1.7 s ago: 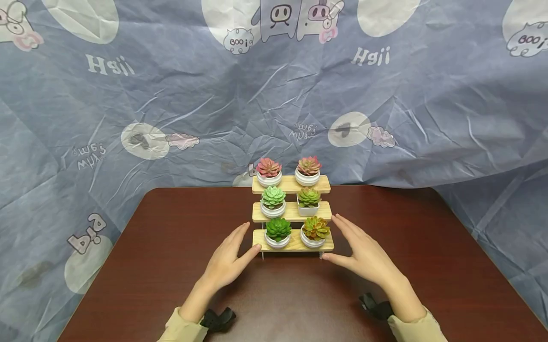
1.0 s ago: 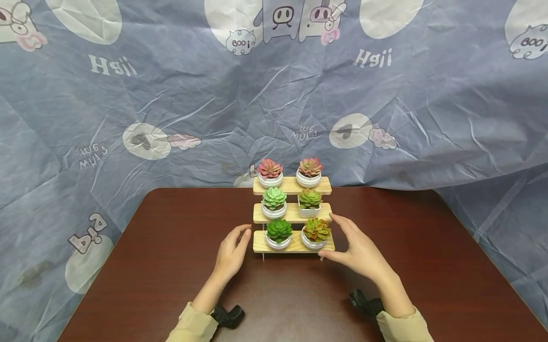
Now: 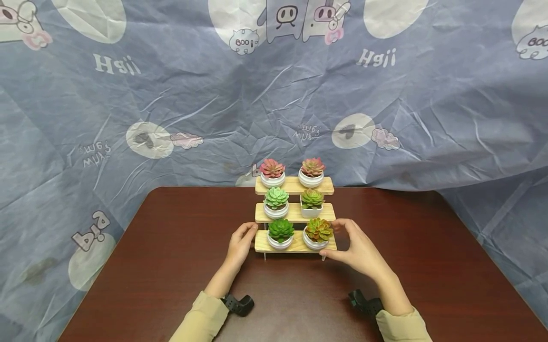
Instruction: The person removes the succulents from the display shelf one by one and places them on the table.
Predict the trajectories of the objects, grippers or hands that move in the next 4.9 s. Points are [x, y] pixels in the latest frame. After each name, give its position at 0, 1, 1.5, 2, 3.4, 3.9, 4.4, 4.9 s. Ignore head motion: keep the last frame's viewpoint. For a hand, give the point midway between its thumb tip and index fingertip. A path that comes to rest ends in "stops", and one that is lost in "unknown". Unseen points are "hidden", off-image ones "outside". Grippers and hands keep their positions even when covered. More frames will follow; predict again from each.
yellow-green red-tipped succulent in round white pot: [318, 234] [318, 234] [318, 234] [317, 235] [310, 243] [301, 251] [294, 257] [287, 264]
right hand: [333, 239] [330, 238] [326, 237] [324, 237] [315, 248] [307, 255] [299, 262] [293, 269]

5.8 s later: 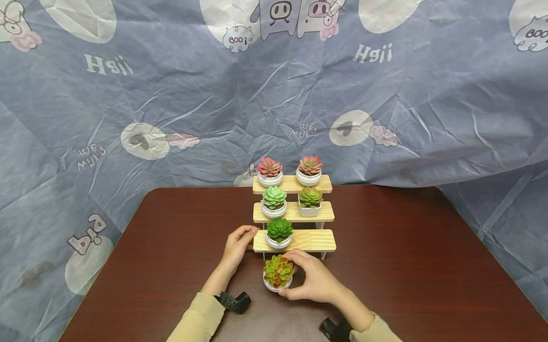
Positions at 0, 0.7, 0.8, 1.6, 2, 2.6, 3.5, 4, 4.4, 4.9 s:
yellow-green red-tipped succulent in round white pot: [278, 274] [274, 278] [274, 279] [271, 283] stops
right hand: [284, 277] [280, 281] [280, 282] [277, 285] [277, 286] [277, 285] [279, 281] [284, 273] [290, 265] [292, 261]

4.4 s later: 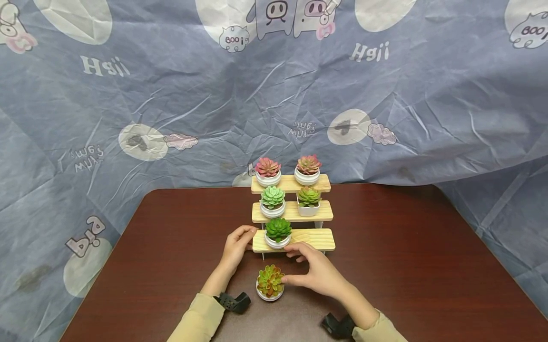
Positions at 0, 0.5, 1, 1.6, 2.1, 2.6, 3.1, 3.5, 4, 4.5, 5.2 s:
dark green succulent in round white pot: [277, 233] [277, 233] [277, 233] [277, 233] [277, 233] [277, 233] [278, 233] [278, 234] [282, 235] [284, 237] [293, 245]
right hand: [289, 265] [291, 260] [293, 256] [294, 247] [292, 240] [287, 237] [285, 235] [285, 236] [288, 237] [291, 241] [298, 250]

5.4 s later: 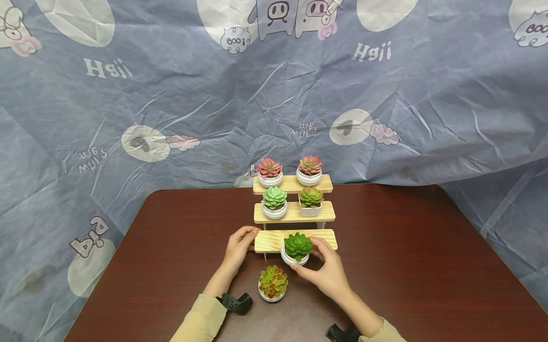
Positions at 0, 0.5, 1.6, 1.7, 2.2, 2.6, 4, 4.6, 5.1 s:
dark green succulent in round white pot: [296, 249] [300, 254] [306, 265] [306, 266] [306, 269] [305, 271] [303, 275] stops
right hand: [302, 252] [306, 258] [312, 270] [312, 270] [312, 273] [312, 275] [310, 279] stops

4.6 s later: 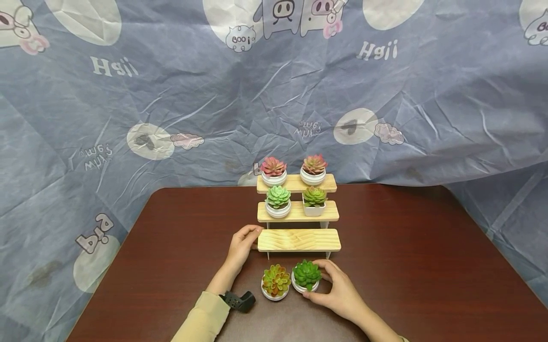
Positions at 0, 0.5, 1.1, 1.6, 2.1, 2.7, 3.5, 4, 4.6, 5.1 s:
right hand: [312, 279] [311, 279] [312, 274] [316, 261] [320, 249] [323, 238] [327, 220] [327, 212] [324, 204] [322, 203]

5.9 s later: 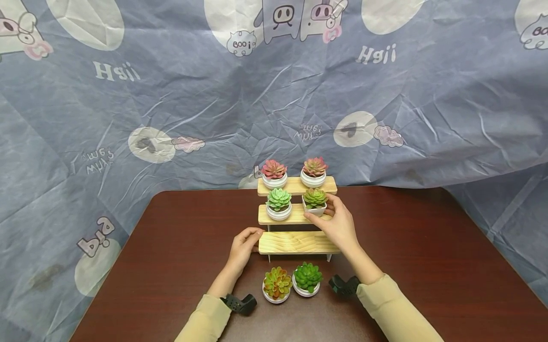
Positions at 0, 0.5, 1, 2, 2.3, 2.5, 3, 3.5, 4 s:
olive green succulent in square white pot: [314, 202] [316, 203] [320, 205] [329, 221] [331, 226] [334, 229] [337, 237] [341, 245] [342, 252]
right hand: [321, 204] [321, 204] [324, 207] [335, 224] [337, 228] [339, 231] [343, 239] [346, 248] [347, 254]

